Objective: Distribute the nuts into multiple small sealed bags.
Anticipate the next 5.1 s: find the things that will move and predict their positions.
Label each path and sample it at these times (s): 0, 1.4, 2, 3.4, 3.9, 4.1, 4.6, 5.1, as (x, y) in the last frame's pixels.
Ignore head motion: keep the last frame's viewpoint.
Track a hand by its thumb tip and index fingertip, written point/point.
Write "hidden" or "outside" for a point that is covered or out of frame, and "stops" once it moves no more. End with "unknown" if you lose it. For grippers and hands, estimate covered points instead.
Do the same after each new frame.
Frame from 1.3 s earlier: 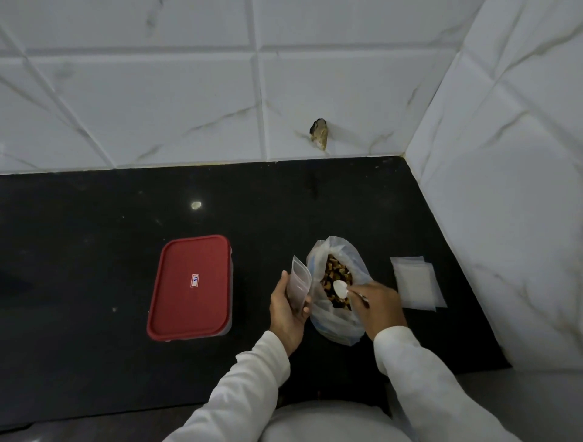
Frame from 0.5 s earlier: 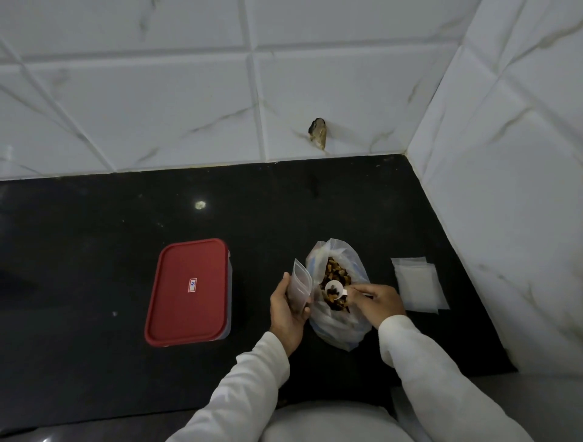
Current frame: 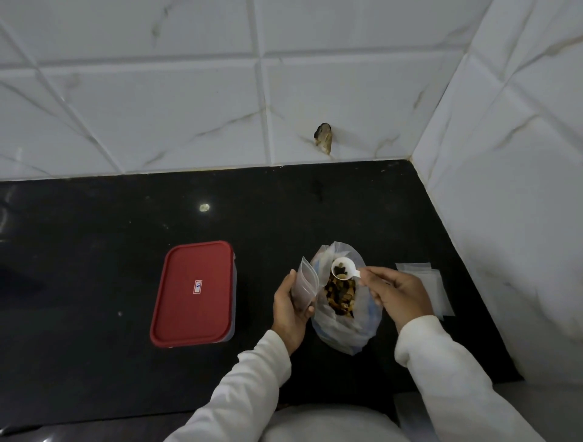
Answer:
white plastic measuring spoon: (351, 271) (356, 296) (337, 306) (323, 281) (360, 287) (350, 300) (349, 261) (322, 274)
right hand: (362, 275)/(358, 271) (360, 299)/(356, 295) (340, 308)/(335, 309) (333, 330)/(329, 295) (364, 289)/(361, 283) (354, 301)/(350, 294) (357, 275)/(354, 262) (333, 308)/(336, 288)

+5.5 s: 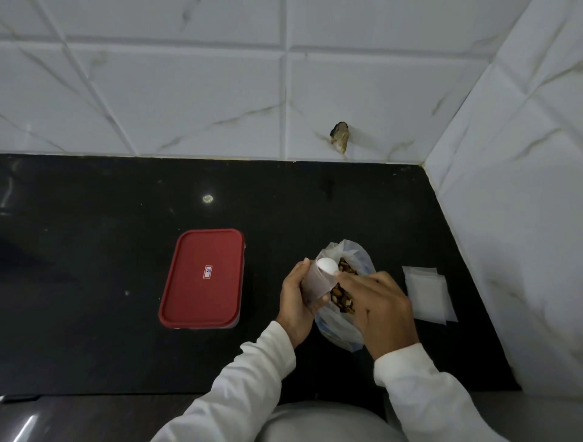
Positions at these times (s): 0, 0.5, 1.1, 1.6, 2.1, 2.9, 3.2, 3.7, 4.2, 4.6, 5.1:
white plastic measuring spoon: (333, 271) (350, 265) (343, 270) (334, 271) (328, 277) (332, 271) (338, 262) (350, 260) (366, 285) (357, 288) (364, 290)
small clear zip bag: (317, 281) (321, 275) (325, 278) (321, 276) (320, 281) (321, 279) (321, 272) (322, 271) (317, 277) (317, 277) (335, 264)
left hand: (313, 261)/(326, 267) (314, 259)/(324, 261) (318, 260)/(332, 263) (319, 257)/(333, 262) (317, 257)/(332, 262) (324, 256)/(329, 255) (316, 251)/(334, 254) (320, 255)/(341, 258) (316, 263)/(335, 265) (313, 261)/(327, 265) (312, 252)/(322, 262)
right hand: (341, 313)/(345, 291) (361, 271)/(356, 261) (354, 291)/(350, 279) (343, 297)/(346, 283) (339, 308)/(339, 288) (346, 290)/(339, 279) (345, 280)/(345, 268) (364, 264)/(358, 256) (373, 287)/(374, 281) (359, 279)/(360, 270) (354, 255)/(355, 260)

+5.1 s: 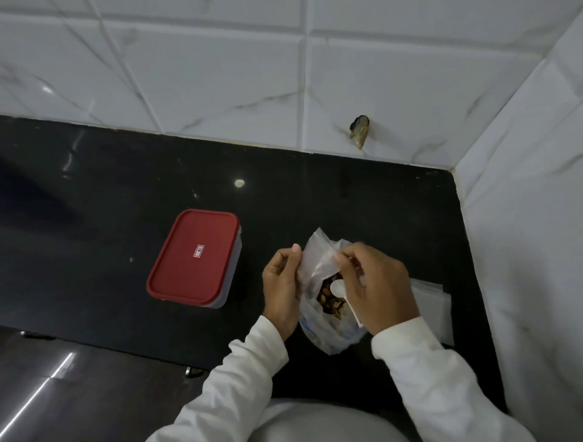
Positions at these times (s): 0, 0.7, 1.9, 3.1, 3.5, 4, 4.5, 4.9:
small clear zip bag: (317, 262) (307, 256) (286, 258) (288, 255) (288, 258) (286, 247) (298, 213) (294, 215)
left hand: (299, 246)/(308, 258) (302, 237)/(307, 234) (275, 231)/(286, 243) (279, 232)/(288, 239) (286, 238)/(288, 237) (273, 227)/(283, 231) (286, 216)/(286, 213) (283, 220)/(282, 217)
right hand: (334, 255)/(336, 260) (319, 236)/(325, 223) (299, 237)/(310, 234) (301, 238)/(298, 242) (297, 240)/(293, 240) (295, 231)/(303, 233) (302, 209)/(303, 211) (302, 218)/(303, 222)

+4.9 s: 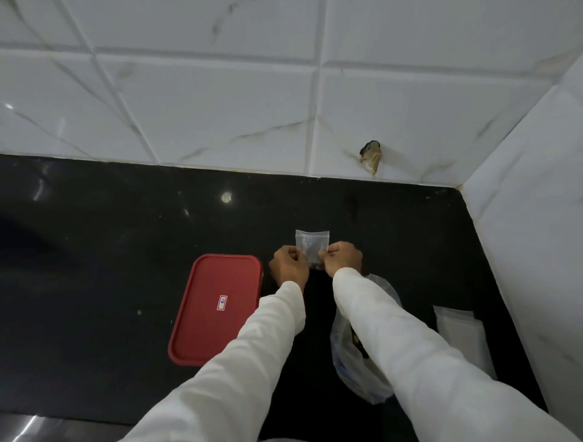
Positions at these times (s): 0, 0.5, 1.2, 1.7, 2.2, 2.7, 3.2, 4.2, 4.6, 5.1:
small clear zip bag: (463, 337) (463, 337) (463, 337) (457, 341) (452, 308) (361, 298) (325, 306) (327, 312) (326, 314) (324, 306)
left hand: (301, 254)/(300, 251) (324, 287)/(307, 250) (477, 342)/(482, 314) (460, 379)/(454, 336) (459, 293)/(464, 303) (352, 291)/(363, 292) (321, 315)/(325, 314) (321, 314)/(316, 302) (301, 287)/(323, 276) (313, 293)/(334, 301)
right hand: (321, 251)/(323, 255) (312, 288)/(312, 251) (494, 338)/(493, 325) (469, 361)/(483, 347) (472, 345)/(482, 342) (367, 347)/(382, 329) (328, 330)/(330, 329) (332, 324)/(342, 307) (330, 315)/(339, 305) (371, 295)/(374, 291)

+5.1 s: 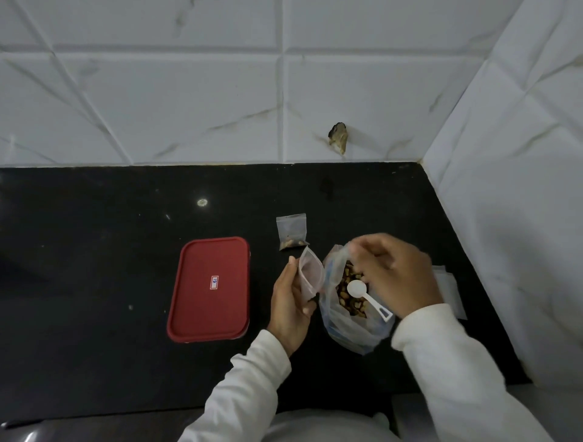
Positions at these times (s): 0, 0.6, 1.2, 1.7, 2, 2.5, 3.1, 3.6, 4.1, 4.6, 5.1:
white plastic measuring spoon: (365, 295) (364, 292) (359, 280) (357, 290) (352, 296) (362, 293) (354, 268) (349, 271) (341, 273) (338, 269) (371, 283)
small clear zip bag: (310, 272) (311, 280) (319, 285) (320, 286) (319, 288) (318, 286) (322, 285) (323, 286) (323, 281) (324, 280) (317, 280)
left hand: (299, 259)/(318, 265) (309, 269)/(326, 271) (316, 279)/(325, 279) (315, 278)/(325, 279) (317, 281)/(326, 281) (312, 278)/(322, 279) (312, 271)/(320, 274) (311, 271)/(321, 271) (316, 262)/(330, 264) (320, 262)/(337, 268) (306, 269)/(323, 271)
right hand: (349, 246)/(351, 243) (362, 297)/(366, 293) (360, 289)/(359, 285) (359, 294)/(356, 291) (355, 298)/(351, 298) (371, 297)/(367, 296) (363, 274)/(358, 275) (360, 272)/(355, 267) (347, 297)/(350, 284) (346, 301)/(346, 274) (378, 289)/(378, 287)

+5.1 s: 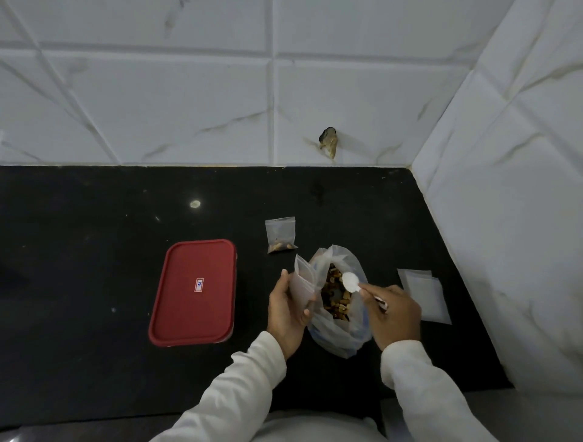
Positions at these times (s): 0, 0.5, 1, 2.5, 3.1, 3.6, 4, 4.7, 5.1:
white plastic measuring spoon: (357, 287) (340, 281) (334, 296) (332, 277) (320, 271) (322, 269) (346, 257) (337, 291) (334, 299)
small clear zip bag: (302, 283) (299, 287) (301, 286) (310, 286) (311, 283) (314, 279) (310, 275) (293, 286) (292, 291)
left hand: (292, 272)/(310, 275) (281, 278)/(300, 281) (285, 277)/(301, 279) (299, 265)/(313, 269) (309, 260)/(326, 267) (311, 261)/(331, 274) (310, 264)/(328, 270) (285, 273)/(310, 280) (285, 275)/(310, 283)
right hand: (363, 293)/(364, 291) (339, 295)/(340, 285) (338, 295)/(334, 295) (341, 275)/(336, 270) (328, 302)/(327, 281) (334, 290)/(328, 277) (358, 266)/(355, 255) (340, 298)/(338, 292) (337, 297)/(332, 297)

